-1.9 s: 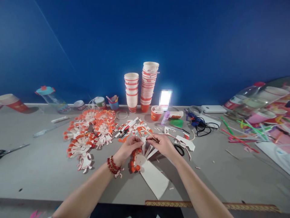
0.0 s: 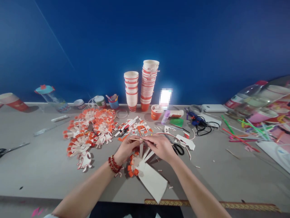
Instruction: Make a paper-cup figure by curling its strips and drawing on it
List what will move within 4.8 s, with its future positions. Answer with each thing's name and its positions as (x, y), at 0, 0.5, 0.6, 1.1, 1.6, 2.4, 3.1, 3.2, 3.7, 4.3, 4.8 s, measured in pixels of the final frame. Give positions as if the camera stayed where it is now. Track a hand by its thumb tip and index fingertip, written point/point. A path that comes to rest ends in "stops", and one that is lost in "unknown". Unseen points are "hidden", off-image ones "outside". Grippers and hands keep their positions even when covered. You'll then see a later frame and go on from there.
right hand: (147, 141)/(141, 139) (147, 141)/(141, 139) (147, 141)/(141, 139) (148, 141)/(142, 141) (148, 141)/(141, 142) (147, 141)/(146, 145) stops

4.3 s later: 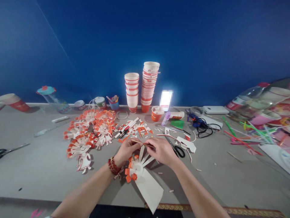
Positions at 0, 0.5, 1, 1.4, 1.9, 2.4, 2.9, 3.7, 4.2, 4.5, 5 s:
cut orange-and-white paper-cup figure: (142, 174) (143, 173) (144, 173) (143, 173) (144, 171) (144, 168) (144, 166) (144, 165) (145, 164) stops

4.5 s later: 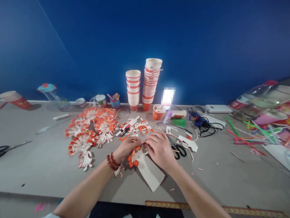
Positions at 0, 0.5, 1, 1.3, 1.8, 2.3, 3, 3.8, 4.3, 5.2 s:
cut orange-and-white paper-cup figure: (145, 162) (146, 161) (146, 161) (147, 161) (145, 156) (144, 154) (148, 155) (144, 167) (145, 164) (144, 169)
thin wooden stick: (143, 143) (142, 143) (143, 144) (143, 145) (145, 144) (155, 140) (151, 135) (143, 141) (146, 133) (142, 140)
left hand: (145, 142)/(143, 146) (146, 144)/(144, 145) (146, 145)/(142, 143) (146, 146)/(143, 143) (143, 140)/(141, 139) (143, 141)/(141, 138) (145, 142)/(143, 142) (146, 143)/(144, 140) (145, 141)/(144, 146) (145, 142)/(147, 146)
right hand: (147, 143)/(146, 146) (147, 144)/(145, 146) (146, 145)/(145, 147) (147, 145)/(145, 149) (148, 144)/(147, 132) (163, 140)/(156, 132) (149, 138)/(153, 141) (150, 139)/(147, 135) (151, 137)/(147, 135) (151, 142)/(144, 140)

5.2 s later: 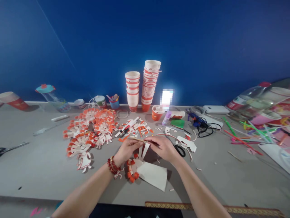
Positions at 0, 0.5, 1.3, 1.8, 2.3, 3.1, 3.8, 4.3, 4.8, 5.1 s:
right hand: (150, 143)/(144, 141) (151, 144)/(143, 140) (150, 143)/(143, 141) (150, 143)/(141, 141) (146, 145)/(140, 142) (150, 144)/(146, 144) stops

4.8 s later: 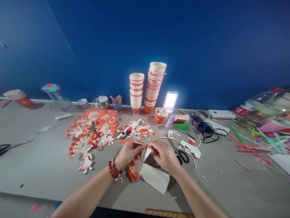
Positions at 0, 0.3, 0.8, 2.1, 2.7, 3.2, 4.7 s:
cut orange-and-white paper-cup figure: (145, 171) (144, 171) (145, 173) (146, 170) (146, 167) (146, 165) (147, 160)
left hand: (147, 147)/(146, 148) (146, 146)/(145, 148) (146, 147)/(145, 148) (147, 146)/(145, 149) (147, 146)/(145, 150) (147, 147)/(145, 149) (146, 148)/(146, 142)

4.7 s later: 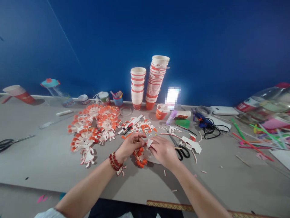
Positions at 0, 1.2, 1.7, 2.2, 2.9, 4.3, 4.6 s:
cut orange-and-white paper-cup figure: (148, 155) (147, 156) (149, 155) (150, 154) (152, 156) (146, 167) (146, 167)
thin wooden stick: (145, 143) (145, 146) (151, 144) (157, 141) (152, 140) (147, 140) (147, 140)
right hand: (150, 144)/(149, 148) (147, 147)/(148, 151) (151, 144)/(147, 143) (165, 140)/(163, 142) (153, 141)/(154, 145) (151, 142)/(146, 140) (151, 142)/(146, 141)

